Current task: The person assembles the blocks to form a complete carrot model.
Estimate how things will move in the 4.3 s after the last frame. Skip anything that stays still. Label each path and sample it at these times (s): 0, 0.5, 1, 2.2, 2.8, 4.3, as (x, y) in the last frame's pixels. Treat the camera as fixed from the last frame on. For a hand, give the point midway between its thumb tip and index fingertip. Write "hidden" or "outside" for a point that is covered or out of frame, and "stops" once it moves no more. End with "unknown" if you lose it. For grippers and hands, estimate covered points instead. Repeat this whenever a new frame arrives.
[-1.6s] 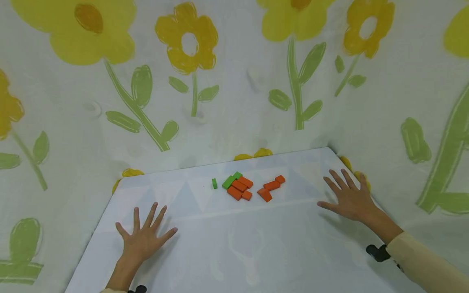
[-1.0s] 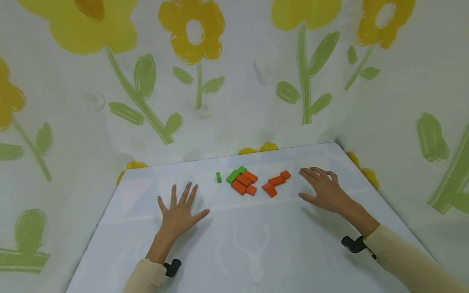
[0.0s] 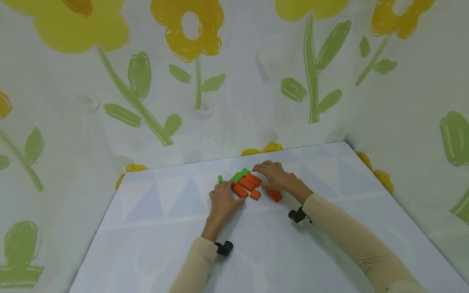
orange rectangular block: (240, 190) (240, 212) (235, 222) stops
orange rectangular block: (254, 179) (254, 179) (255, 179) (257, 196) (247, 218) (244, 220)
left hand: (238, 192) (237, 212) (232, 224) stops
right hand: (255, 178) (252, 180) (252, 182) (255, 198) (246, 221) (281, 183)

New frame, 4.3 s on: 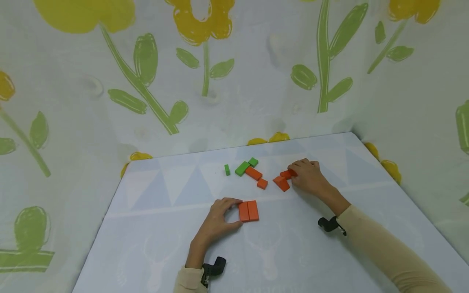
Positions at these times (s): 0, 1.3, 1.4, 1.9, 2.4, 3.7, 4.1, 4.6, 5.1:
orange rectangular block: (287, 174) (290, 177) (288, 179) (272, 200) (262, 208) stops
small orange square block: (262, 184) (262, 184) (262, 184) (262, 184) (262, 184) (260, 182) (261, 188) (255, 214) (251, 221)
right hand: (289, 174) (290, 181) (288, 183) (273, 201) (263, 211) (261, 186) (260, 192) (256, 216) (252, 224)

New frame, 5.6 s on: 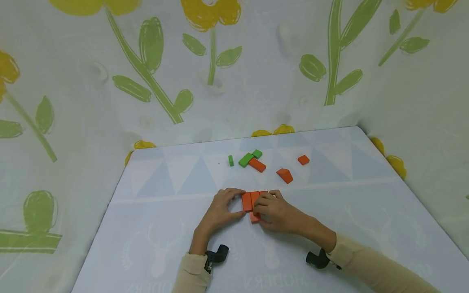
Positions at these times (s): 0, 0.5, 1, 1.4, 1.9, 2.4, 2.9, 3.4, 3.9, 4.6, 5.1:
small orange square block: (303, 160) (303, 160) (303, 160) (303, 159) (286, 176) (270, 206) (265, 214) stops
orange rectangular block: (257, 165) (257, 165) (257, 165) (257, 165) (257, 165) (257, 165) (257, 165) (257, 165) (257, 165) (259, 166) (266, 184)
right hand: (256, 219) (268, 191) (300, 161) (304, 161) (286, 179) (270, 209) (266, 218) (264, 215) (263, 170) (262, 168) (269, 185)

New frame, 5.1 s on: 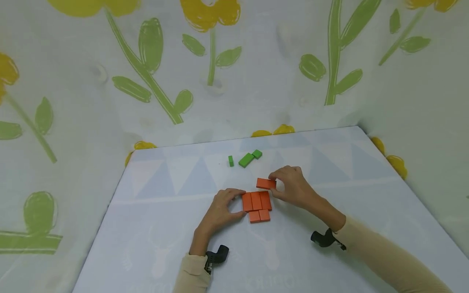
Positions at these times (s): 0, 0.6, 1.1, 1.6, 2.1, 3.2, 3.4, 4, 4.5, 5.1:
orange rectangular block: (266, 184) (261, 217) (263, 226) stops
orange triangular block: (285, 175) (285, 175) (285, 175) (285, 175) (284, 173) (277, 188) (272, 201) (263, 234) stops
right hand: (269, 185) (265, 218) (266, 228) (266, 218) (284, 174) (275, 192) (271, 204) (263, 237) (262, 236) (257, 181)

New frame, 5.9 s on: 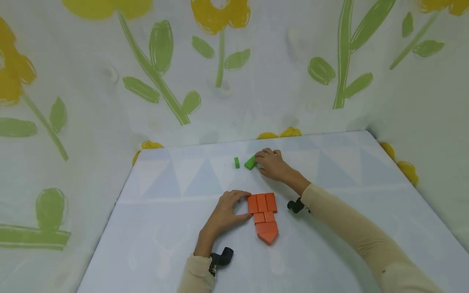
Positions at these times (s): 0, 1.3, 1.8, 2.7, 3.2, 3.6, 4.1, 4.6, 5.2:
green rectangular block: (251, 162) (259, 188) stops
small green square block: (237, 163) (237, 163) (237, 163) (237, 168) (241, 175) (244, 182) stops
small green square block: (263, 156) (263, 156) (263, 156) (263, 156) (263, 156) (263, 156) (263, 156) (263, 155) (267, 171)
right hand: (256, 166) (261, 189) (257, 181) (237, 166) (243, 174) (245, 181) (249, 173) (262, 156) (268, 172)

